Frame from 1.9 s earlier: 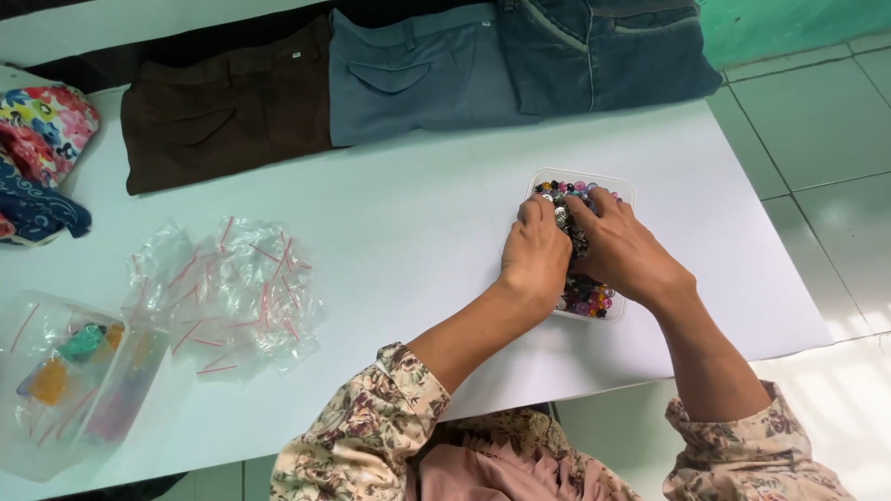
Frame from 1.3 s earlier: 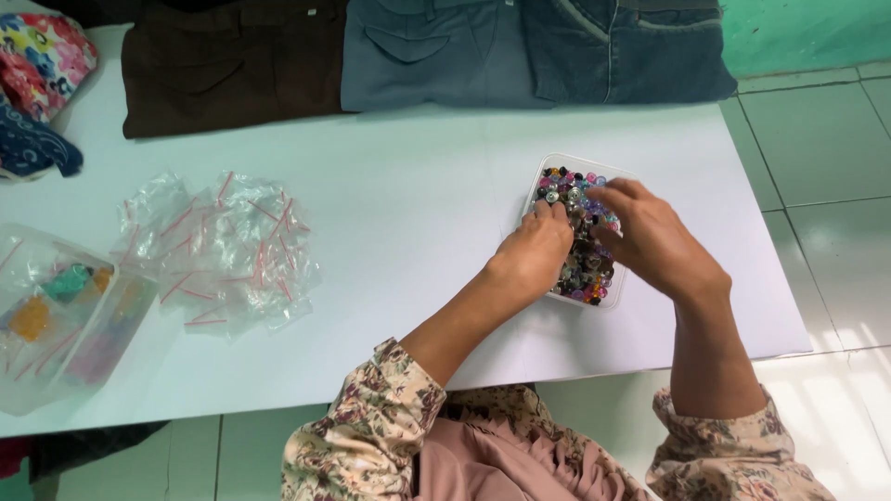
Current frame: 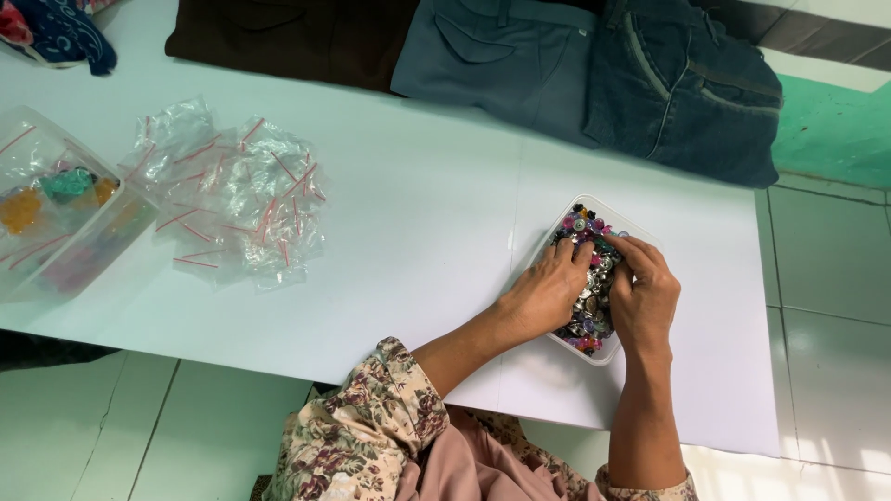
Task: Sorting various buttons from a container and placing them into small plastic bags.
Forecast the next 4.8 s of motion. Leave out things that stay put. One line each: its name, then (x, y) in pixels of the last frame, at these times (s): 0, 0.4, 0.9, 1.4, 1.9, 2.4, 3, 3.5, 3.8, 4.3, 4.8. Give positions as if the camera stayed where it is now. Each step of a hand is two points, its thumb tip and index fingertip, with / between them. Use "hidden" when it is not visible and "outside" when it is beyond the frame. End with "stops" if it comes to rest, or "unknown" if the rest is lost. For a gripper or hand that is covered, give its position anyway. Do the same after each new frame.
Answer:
left hand: (559, 293)/(584, 248) (559, 295)/(586, 248) (564, 292)/(583, 245) (553, 308)/(568, 246) (544, 304)/(564, 240) (565, 276)/(573, 244) (531, 311)/(566, 261) (559, 295)/(580, 246) (573, 294)/(594, 249) (568, 262)/(596, 240) (558, 283)/(576, 275)
right hand: (628, 260)/(606, 233) (626, 262)/(607, 237) (623, 258)/(604, 238) (611, 256)/(584, 237) (601, 269)/(579, 244) (585, 280)/(596, 245) (567, 335)/(584, 265) (598, 291)/(597, 247) (597, 282)/(606, 249) (621, 279)/(613, 250) (585, 300)/(590, 281)

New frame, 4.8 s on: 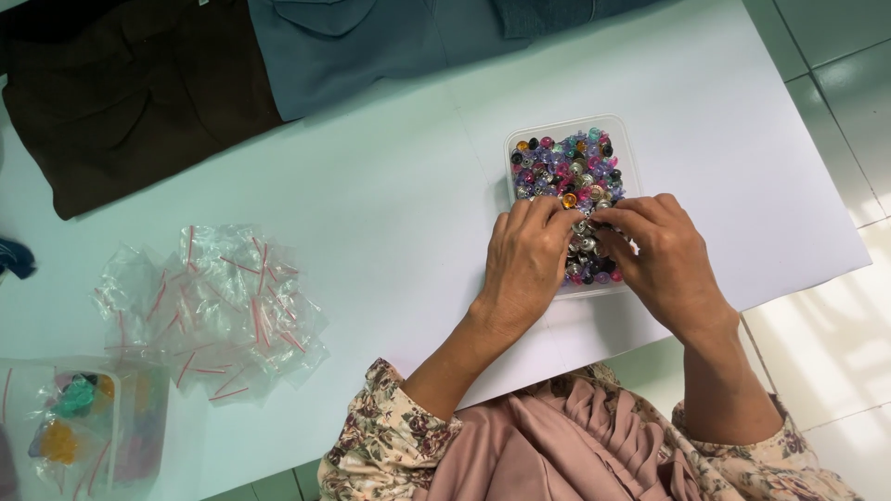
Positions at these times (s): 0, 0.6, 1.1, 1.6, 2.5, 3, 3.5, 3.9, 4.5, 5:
small black button: hidden hidden hidden (501, 245) (413, 237) (412, 236) (405, 237) stops
small black button: hidden (619, 230) (616, 216) (538, 254) (423, 229) (422, 230) (413, 233) stops
small black button: hidden hidden hidden hidden hidden hidden hidden hidden (625, 202) (613, 217)
left hand: (562, 233)/(577, 217) (575, 211)/(591, 201) (604, 200)/(597, 205) (498, 252)/(482, 246) (402, 250)/(393, 241) (402, 250)/(393, 239) (399, 248)/(397, 234) (504, 278)/(501, 271) (528, 271)/(531, 275) (538, 277)/(530, 260)
right hand: (600, 235)/(595, 213) (623, 243)/(621, 230) (618, 225)/(616, 201) (536, 260)/(527, 254) (414, 245)/(385, 222) (413, 248)/(385, 223) (427, 272)/(402, 247) (540, 331)/(523, 322) (626, 212)/(625, 201) (605, 226)/(603, 216)

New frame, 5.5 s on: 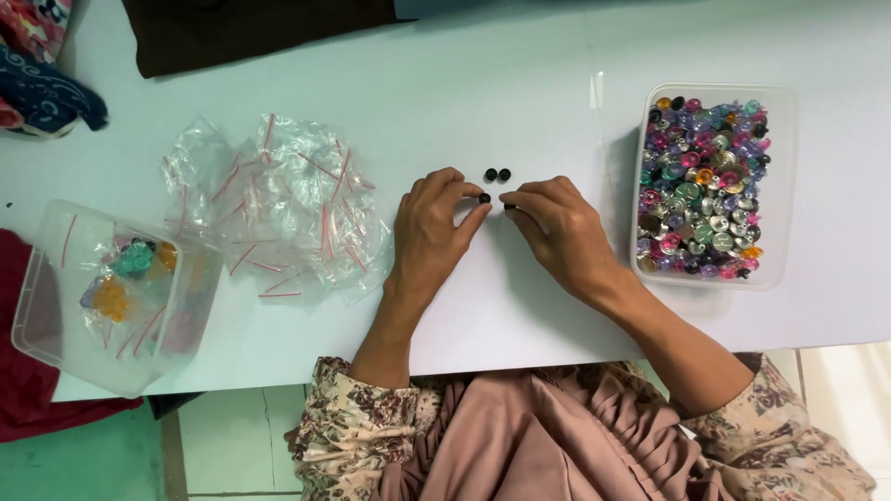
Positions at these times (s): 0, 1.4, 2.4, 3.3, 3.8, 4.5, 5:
small black button: (677, 103) (677, 103) hidden (481, 225) stops
small black button: (759, 131) (759, 131) hidden (507, 225) (504, 230) stops
left hand: (486, 207)/(475, 194) (494, 201)/(498, 187) (645, 114)/(645, 108) (490, 229)/(482, 214) (495, 236)/(486, 220) (493, 224)/(496, 214) (655, 185)/(656, 172)
right hand: (516, 207)/(507, 197) (518, 227)/(509, 198) (686, 102)/(680, 98) (515, 232)/(508, 221) (511, 231)/(506, 223) (523, 240)/(514, 226) (687, 181)/(691, 166)

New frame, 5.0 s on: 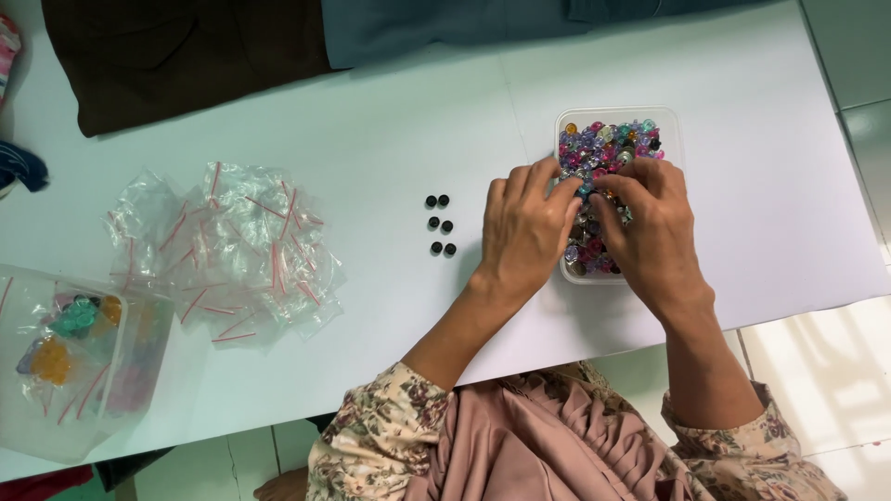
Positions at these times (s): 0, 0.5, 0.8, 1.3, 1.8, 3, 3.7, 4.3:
small black button: hidden hidden (525, 227) (431, 277) stops
small black button: hidden (596, 184) (589, 197) (451, 274) stops
small black button: hidden hidden hidden hidden hidden hidden (658, 230) (690, 247)
left hand: (577, 199)/(575, 187) (572, 196)/(568, 181) (529, 232)/(519, 219) (435, 281)/(423, 272) (439, 281)/(429, 266) (584, 234)/(601, 229) (613, 248)/(622, 259) (651, 262)/(643, 261)
right hand: (602, 193)/(603, 180) (598, 186)/(604, 178) (588, 200)/(597, 190) (454, 272)/(447, 267) (458, 272)/(450, 261) (644, 246)/(631, 231) (657, 243)/(667, 227) (690, 252)/(697, 240)

